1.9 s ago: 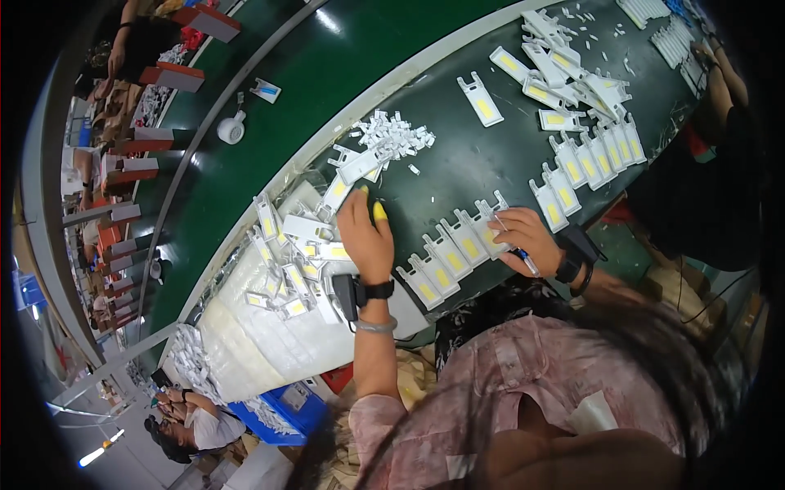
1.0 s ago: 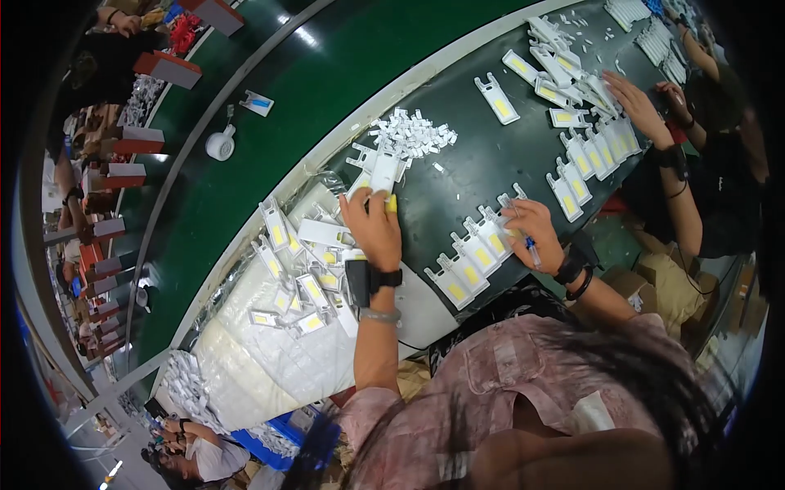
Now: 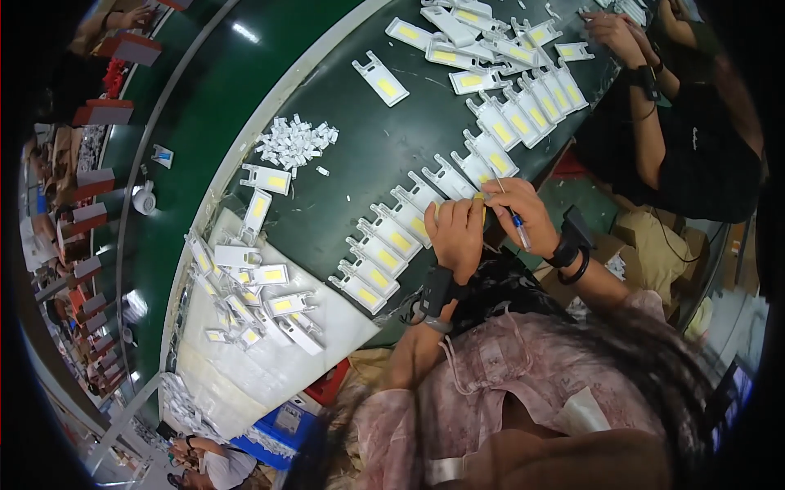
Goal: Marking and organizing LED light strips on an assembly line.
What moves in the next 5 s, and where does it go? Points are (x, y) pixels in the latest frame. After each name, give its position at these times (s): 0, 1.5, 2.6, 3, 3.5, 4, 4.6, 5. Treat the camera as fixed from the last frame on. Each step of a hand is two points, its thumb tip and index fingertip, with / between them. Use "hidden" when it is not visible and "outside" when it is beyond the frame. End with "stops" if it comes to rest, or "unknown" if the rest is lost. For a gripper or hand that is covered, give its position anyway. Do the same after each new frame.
small blue-handled screwdriver: (518, 223) (512, 236) (517, 247) (515, 246) (515, 245) (514, 193) (499, 181) (493, 177)
white LED panel with plain back: (453, 185) (460, 188) (465, 198) (466, 196) (465, 198) (457, 187) stops
left hand: (475, 215)/(478, 200) (440, 203)/(440, 187) (444, 205)/(445, 189) (450, 194)/(448, 183) (447, 199)/(444, 188) (451, 215)/(446, 192) stops
right hand: (500, 207)/(491, 200) (486, 224)/(477, 215) (486, 238)/(484, 230) (484, 237)/(481, 230) (484, 236)/(481, 229) (486, 191)/(474, 184) (468, 183)/(467, 181) (465, 179)/(464, 179)

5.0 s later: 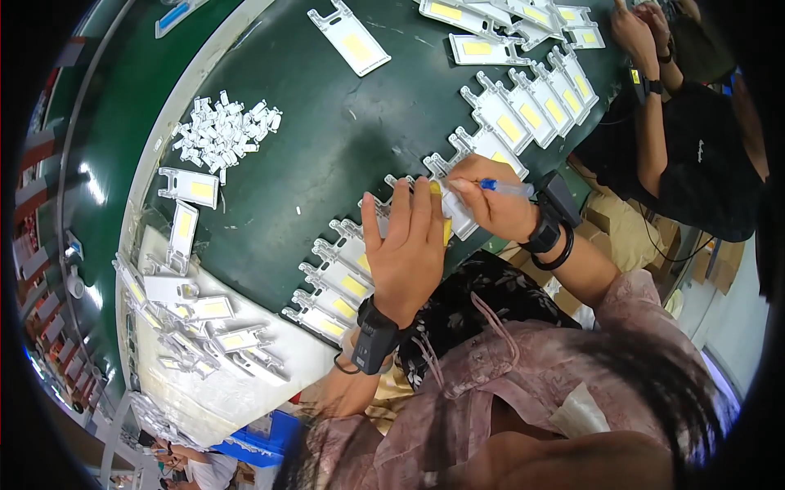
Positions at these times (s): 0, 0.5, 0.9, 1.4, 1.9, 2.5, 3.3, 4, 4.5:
small blue-handled screwdriver: (491, 185) (482, 181) (477, 183) (494, 167) (502, 173) (514, 179) (477, 278) (487, 222) (467, 199)
white LED panel with yellow strip: (194, 187) (194, 187) (194, 187) (194, 187) (183, 176) (200, 157) stops
left hand: (436, 225)/(429, 192) (429, 226)/(429, 200) (419, 236)/(432, 198) (322, 217)/(314, 187) (230, 189)/(225, 172) (258, 213)/(256, 195) (389, 223)/(391, 208) (414, 240)/(398, 209) (412, 240)/(397, 204)
right hand: (454, 185)/(451, 183) (444, 187)/(438, 185) (441, 188)/(436, 187) (458, 175)/(458, 185) (462, 177)/(459, 181) (473, 179)/(466, 181) (435, 266)/(431, 262) (447, 216)/(438, 218) (431, 198)/(427, 198)

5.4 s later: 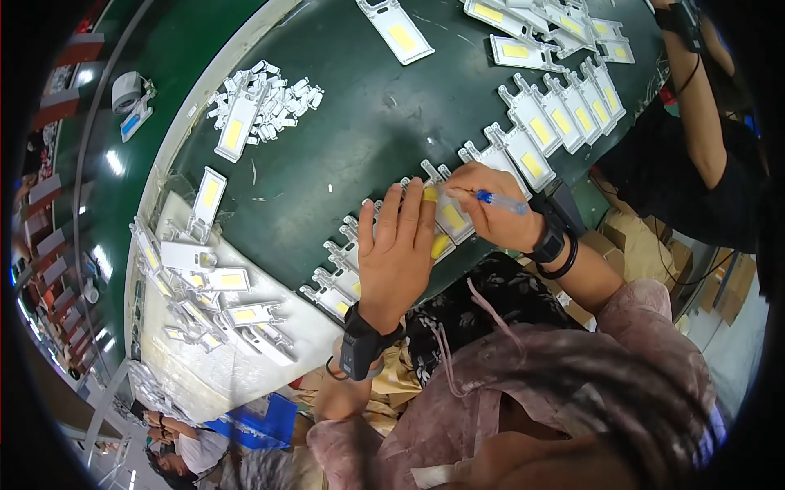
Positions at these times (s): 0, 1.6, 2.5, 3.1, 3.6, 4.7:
small blue-handled screwdriver: (487, 196) (507, 207) (475, 197) (475, 193) (476, 189) (500, 230)
right hand: (453, 195)/(448, 186) (466, 191)/(457, 187) (438, 200)/(437, 194) (437, 198)/(433, 193) (440, 197)/(435, 192) (464, 216)/(450, 204)

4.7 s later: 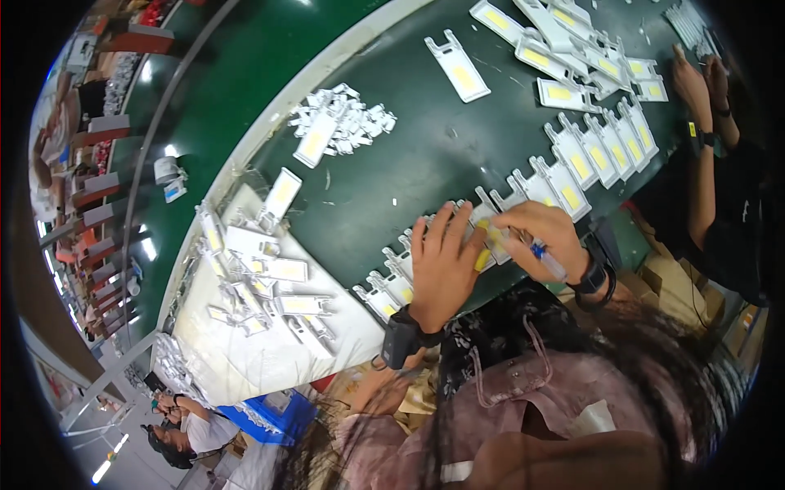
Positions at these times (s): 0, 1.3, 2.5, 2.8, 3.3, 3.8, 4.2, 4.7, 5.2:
small blue-handled screwdriver: (538, 251) (533, 257) (517, 289) (516, 287) (515, 286) (514, 286) (517, 285) (524, 243) (509, 243)
left hand: (476, 255)/(482, 229) (359, 181)/(362, 163) (446, 248)/(446, 236) (447, 243)/(446, 233) (448, 244)/(447, 236) (449, 250)/(451, 238) (449, 247)/(448, 237) (457, 262)/(452, 238) (458, 261)/(453, 243)
right hand: (508, 237)/(497, 225) (508, 243)/(502, 233) (487, 275)/(480, 266) unknown

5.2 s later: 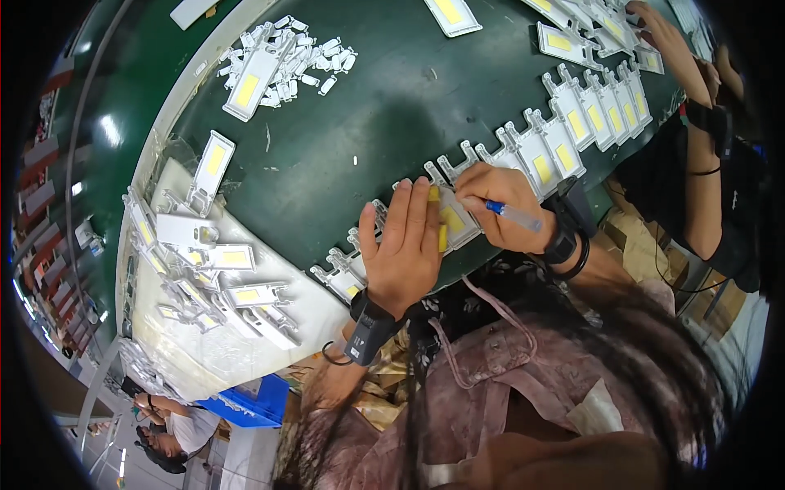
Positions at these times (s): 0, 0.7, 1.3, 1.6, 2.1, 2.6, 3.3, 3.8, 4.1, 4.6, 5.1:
small blue-handled screwdriver: (497, 208) (501, 216) (488, 210) (487, 208) (482, 214) (486, 204) (453, 191) (479, 196) (474, 195) (501, 153) (488, 188)
left hand: (432, 225)/(425, 203) (433, 227)/(426, 201) (424, 231)/(428, 208) (424, 232)/(428, 205) (419, 239)/(431, 209) (404, 230)/(411, 202) (328, 84)/(324, 78) (337, 141)/(345, 118) (321, 149)/(313, 126) (335, 121)/(332, 101) (368, 217)/(367, 204)
right hand: (461, 201)/(463, 194) (460, 209)/(458, 201) (453, 209)/(449, 201) (451, 208)/(449, 201) (447, 208)/(446, 202) (451, 202)/(451, 200) (426, 202)/(433, 196) (451, 195)/(453, 199) (448, 196)/(448, 198) (472, 154)/(466, 162) (457, 191)/(453, 190)

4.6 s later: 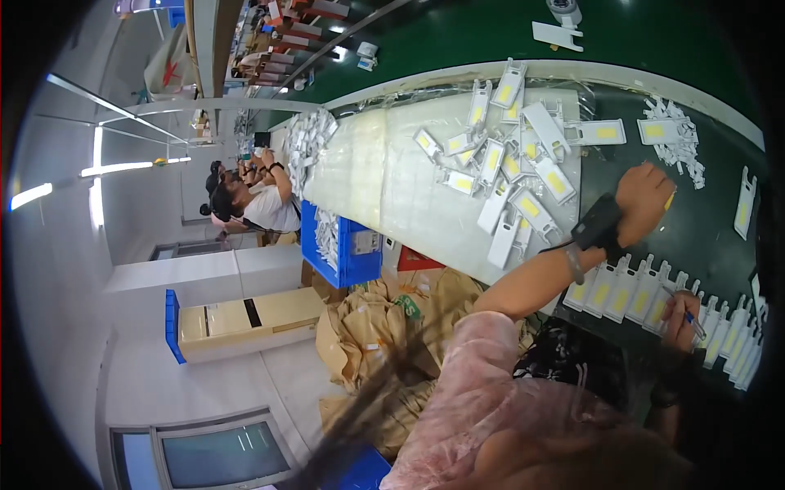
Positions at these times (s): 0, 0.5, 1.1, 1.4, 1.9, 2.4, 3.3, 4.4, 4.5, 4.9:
small blue-handled screwdriver: (691, 318) (678, 323) (676, 325) (675, 325) (679, 331) (669, 318) (668, 320) (666, 307) (665, 310) (662, 312)
left hand: (659, 200)/(669, 190) (627, 264)/(639, 256) (635, 283)/(642, 275) (631, 287)/(639, 277) (626, 301)/(642, 275) (627, 302)/(642, 277) (629, 301)/(642, 278) (626, 301)/(641, 280) (627, 302)/(642, 282) (658, 190)/(672, 176)
right hand: (681, 302)/(673, 303) (668, 306)/(666, 304) (665, 306)/(665, 305) (667, 307)/(664, 305) (669, 310)/(666, 309) (661, 297)/(662, 294) (659, 295)/(661, 292) (653, 286)/(655, 284) (651, 290)/(656, 288) (651, 293)/(651, 292)

